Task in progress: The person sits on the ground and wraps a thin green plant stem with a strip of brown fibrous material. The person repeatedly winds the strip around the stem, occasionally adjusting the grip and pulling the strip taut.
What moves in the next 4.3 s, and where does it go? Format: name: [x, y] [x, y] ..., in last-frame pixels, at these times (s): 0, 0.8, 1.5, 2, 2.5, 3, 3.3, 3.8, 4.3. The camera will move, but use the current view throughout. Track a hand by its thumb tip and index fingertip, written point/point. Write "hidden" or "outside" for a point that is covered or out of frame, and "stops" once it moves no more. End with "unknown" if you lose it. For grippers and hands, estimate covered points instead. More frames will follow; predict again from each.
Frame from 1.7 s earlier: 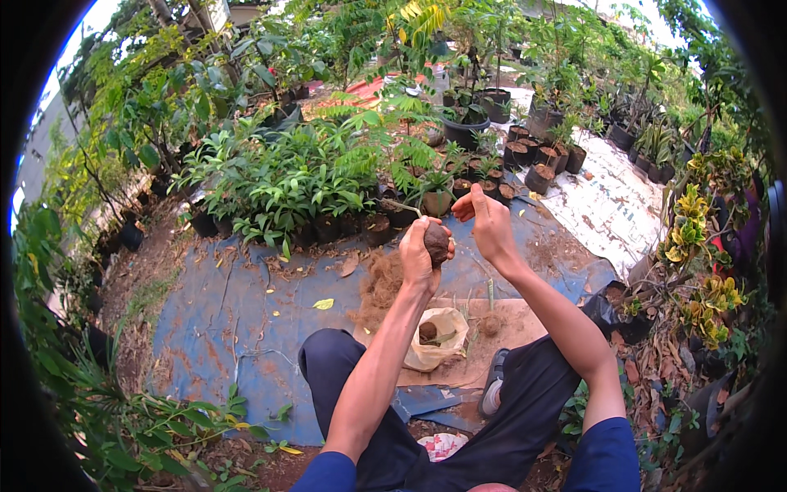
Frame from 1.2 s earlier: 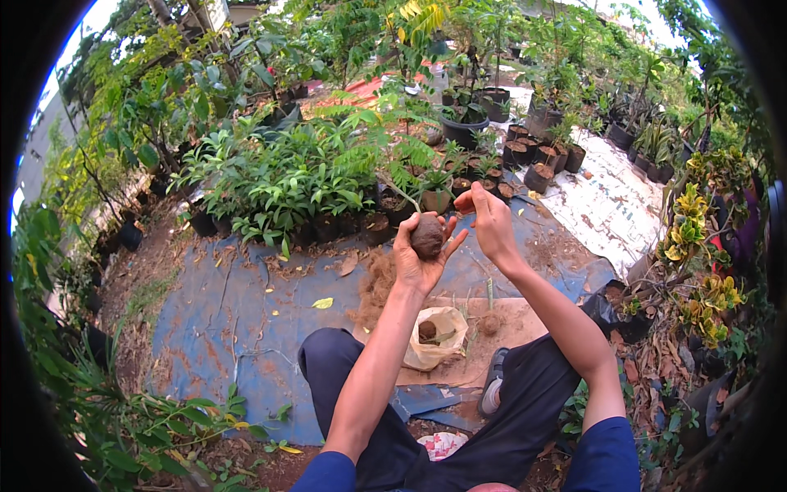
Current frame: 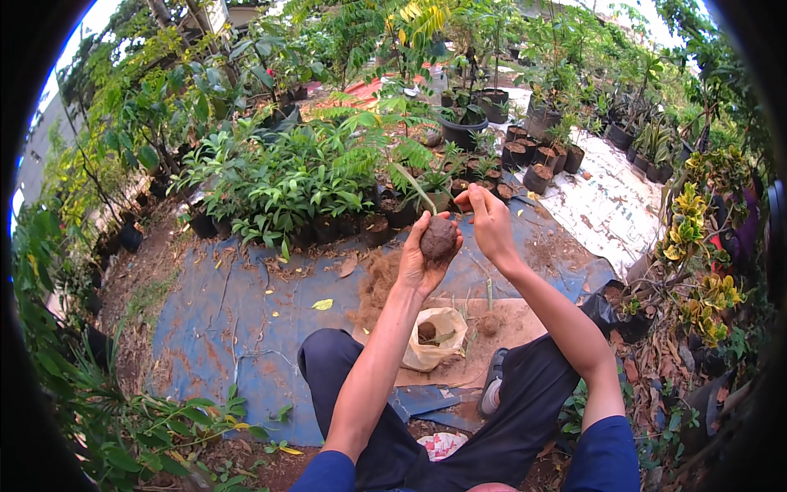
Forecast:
brown root ball with green stem: [438, 237] [446, 234] [439, 244] [461, 233] [460, 226] [471, 224] [465, 227] [462, 235] [467, 228]
left hand: [423, 213]/[445, 212] [428, 216]/[447, 215] [426, 216]/[443, 222] [395, 207]/[417, 201] [398, 208]/[423, 211] [397, 209]/[424, 213] [397, 210]/[426, 215] [399, 211]/[427, 217] [393, 214]/[420, 217]
right hand: [471, 187]/[460, 204] [472, 188]/[461, 202] [466, 196]/[458, 206] [458, 202]/[447, 217] [462, 198]/[446, 207] [475, 194]/[454, 203] [464, 198]/[449, 204] [455, 207]/[445, 208] [467, 193]/[452, 202]

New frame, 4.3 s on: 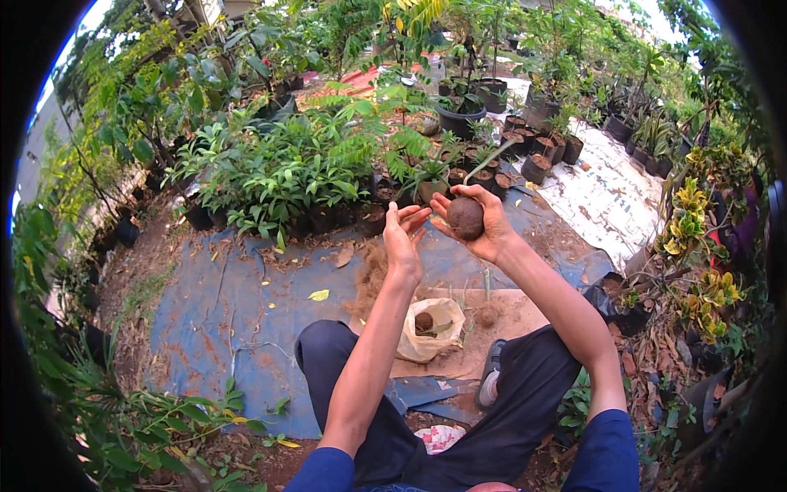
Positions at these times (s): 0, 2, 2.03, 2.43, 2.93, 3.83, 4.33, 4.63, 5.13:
brown root ball with green stem: [465, 218] [434, 239] [434, 240] [433, 240] [456, 241] [474, 264] [470, 269] [468, 268] [471, 277]
left hand: [389, 203]/[416, 207] [426, 213]/[436, 218] [426, 214]/[435, 218] [427, 218]/[441, 218] [432, 212]/[468, 229] [446, 216]/[461, 239] [449, 219]/[462, 240] [438, 217]/[450, 235] [449, 221]/[458, 240]
right hand: [464, 182]/[449, 192] [480, 181]/[460, 199] [477, 183]/[460, 201] [448, 225]/[451, 216] [439, 261]/[465, 220] [494, 251]/[476, 241] [485, 255]/[472, 243] [483, 251]/[466, 242] [482, 259]/[467, 255]

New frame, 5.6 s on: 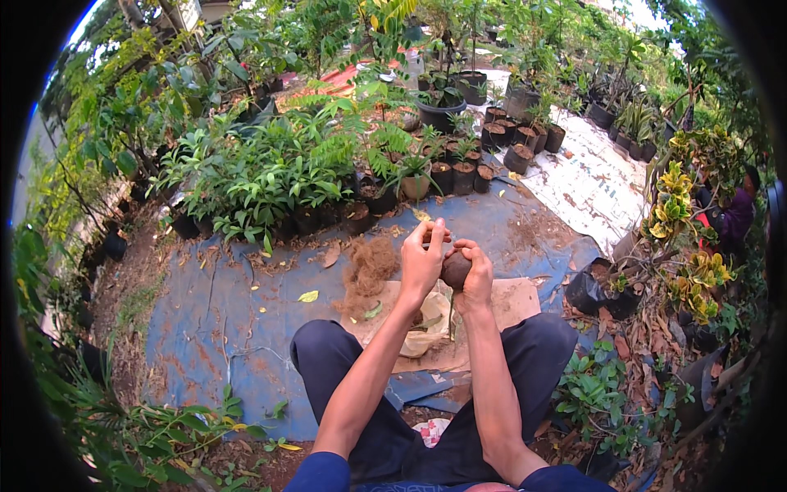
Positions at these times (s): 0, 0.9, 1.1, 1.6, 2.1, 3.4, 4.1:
brown root ball with green stem: [455, 268] [436, 251] [435, 250] [435, 247] [438, 246] [472, 254] [469, 259]
left hand: [440, 220]/[446, 236] [435, 225]/[441, 235] [433, 226]/[438, 235] [430, 224]/[437, 229] [435, 223]/[436, 216] [438, 225]/[440, 230] [441, 227]/[443, 233]
right hand: [469, 246]/[454, 243] [492, 236]/[468, 237] [489, 238]/[471, 236] [485, 239]/[469, 237] [474, 237]/[458, 240] [456, 245]/[469, 242] [466, 244]/[464, 245]

